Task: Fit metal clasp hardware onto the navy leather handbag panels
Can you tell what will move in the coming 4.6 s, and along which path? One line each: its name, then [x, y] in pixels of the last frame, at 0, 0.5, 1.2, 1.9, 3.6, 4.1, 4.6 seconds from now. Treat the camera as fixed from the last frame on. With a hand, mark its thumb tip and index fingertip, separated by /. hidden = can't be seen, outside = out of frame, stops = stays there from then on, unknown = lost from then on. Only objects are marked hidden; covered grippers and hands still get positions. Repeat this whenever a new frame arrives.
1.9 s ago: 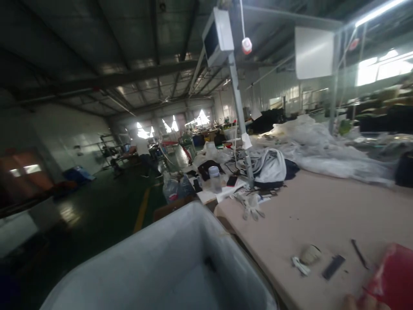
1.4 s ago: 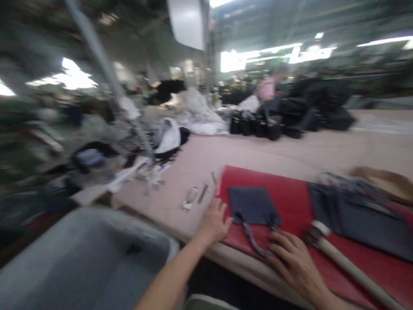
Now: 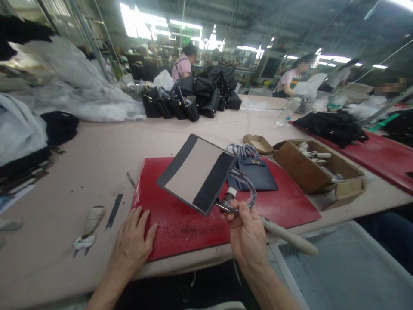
navy handbag panel with handle: [197, 173] [184, 195] [191, 187] [186, 203] [187, 194] [184, 200] [184, 200]
thin metal punch: [131, 180] [131, 180] [131, 180] [131, 180] hidden [169, 196] [174, 205]
left hand: [154, 224]/[148, 211] [153, 224]/[148, 211] [153, 224]/[147, 211] [144, 224]/[143, 214] unknown
right hand: [242, 203]/[239, 207] [236, 218]/[234, 218] [229, 223]/[224, 224] [199, 254]/[195, 257] unknown

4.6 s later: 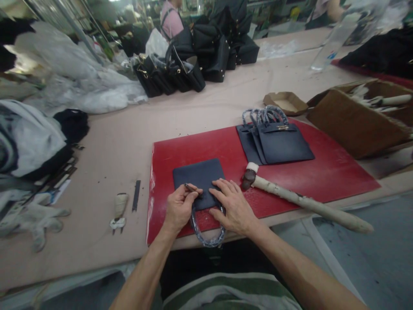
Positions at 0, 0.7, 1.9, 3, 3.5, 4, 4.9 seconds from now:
hammer with tape-wrapped handle: [303, 202] [303, 202] [306, 218] hidden [297, 199] stops
thin metal punch: [189, 188] [191, 188] [203, 191] [205, 188] [188, 185] [170, 181] [151, 193]
left hand: [197, 191]/[196, 191] [197, 191]/[198, 191] [202, 194]/[205, 195] [206, 194]/[209, 194] unknown
right hand: [213, 210]/[210, 192] [212, 210]/[209, 191] [281, 190]/[283, 199] unknown

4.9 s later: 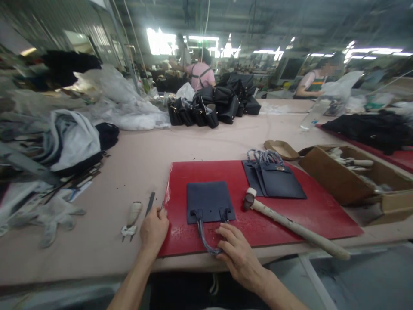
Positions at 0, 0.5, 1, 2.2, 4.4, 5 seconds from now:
navy handbag panel with handle: [210, 201] [185, 187] [142, 179] stops
navy handbag panel with metal clasp: [283, 182] [283, 182] [283, 182] [283, 182] [292, 181] [206, 199]
tape-wrapped two-prong punch: [132, 220] [132, 220] [132, 220] [123, 202] [130, 224] [128, 225]
right hand: [220, 250]/[217, 249] [182, 222]/[186, 221] [158, 215]/[155, 207] [247, 206]/[251, 196] [268, 161]/[270, 162] [232, 217]/[227, 222]

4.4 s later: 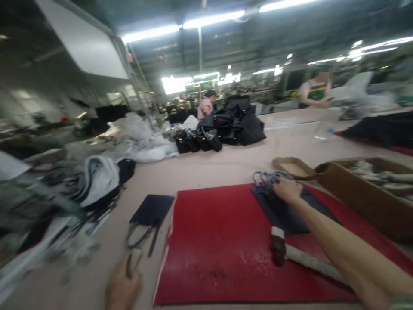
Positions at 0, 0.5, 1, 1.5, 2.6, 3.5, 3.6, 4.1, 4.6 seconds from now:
navy handbag panel with metal clasp: [308, 205] [203, 233] [204, 247] [206, 246] [207, 246] [208, 249] [210, 253] [223, 281] [224, 277]
tape-wrapped two-prong punch: [134, 262] [131, 262] [130, 263] [130, 261] [128, 261] [173, 255] [174, 258] [182, 275] [182, 272]
left hand: [132, 267]/[132, 252] [131, 268]/[128, 253] [131, 270]/[129, 254] [134, 266]/[129, 255] [136, 264]/[129, 269] [181, 257]/[183, 253] [183, 259]/[184, 254] [193, 275]/[194, 271] [191, 274]/[194, 267]
right hand: [274, 183]/[277, 184] [236, 255]/[229, 262] [236, 295]/[224, 296] [214, 273]/[206, 256] [215, 276]/[208, 260] [254, 307]/outside outside/[248, 309] outside outside

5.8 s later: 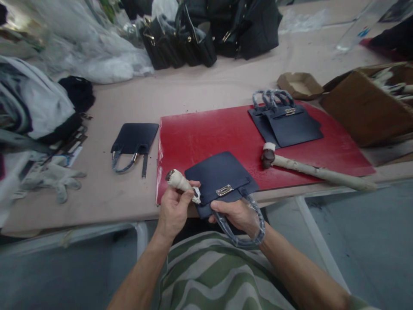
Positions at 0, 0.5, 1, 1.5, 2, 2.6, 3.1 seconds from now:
navy handbag panel with metal clasp: [221, 183] [216, 178] [215, 164] [210, 160] [211, 163] stops
hammer with tape-wrapped handle: [316, 172] [316, 172] [316, 172] [316, 172] [316, 172] [325, 179] [257, 141]
tape-wrapped two-prong punch: [183, 184] [180, 185] [181, 169] [183, 165] [190, 174] [194, 172] [197, 170]
left hand: [193, 188]/[193, 183] [192, 188]/[192, 183] [191, 173]/[192, 168] [190, 171]/[191, 165] [195, 178]/[196, 170] [198, 177]/[199, 172] [199, 177]/[201, 173]
right hand: [212, 204]/[209, 206] [211, 203]/[209, 207] [206, 187]/[203, 188] [203, 181]/[200, 183] [225, 206]/[218, 205] [276, 163]/[277, 159] [232, 150]/[234, 150]

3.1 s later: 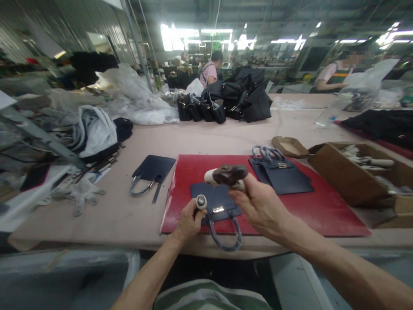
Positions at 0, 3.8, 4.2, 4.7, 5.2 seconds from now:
navy handbag panel with metal clasp: [216, 201] [208, 214] [205, 222] [204, 220] [201, 221]
hammer with tape-wrapped handle: [248, 185] [288, 217] stops
tape-wrapped two-prong punch: [201, 203] [197, 207] [188, 210] [199, 208] [195, 208]
left hand: [203, 210]/[204, 206] [218, 206]/[218, 204] [198, 211]/[196, 213] [208, 213]/[208, 209] [204, 214]/[204, 211]
right hand: [232, 189]/[233, 189] [234, 228]/[230, 240] [223, 236]/[219, 230] [218, 236]/[212, 233] [216, 235]/[211, 238]

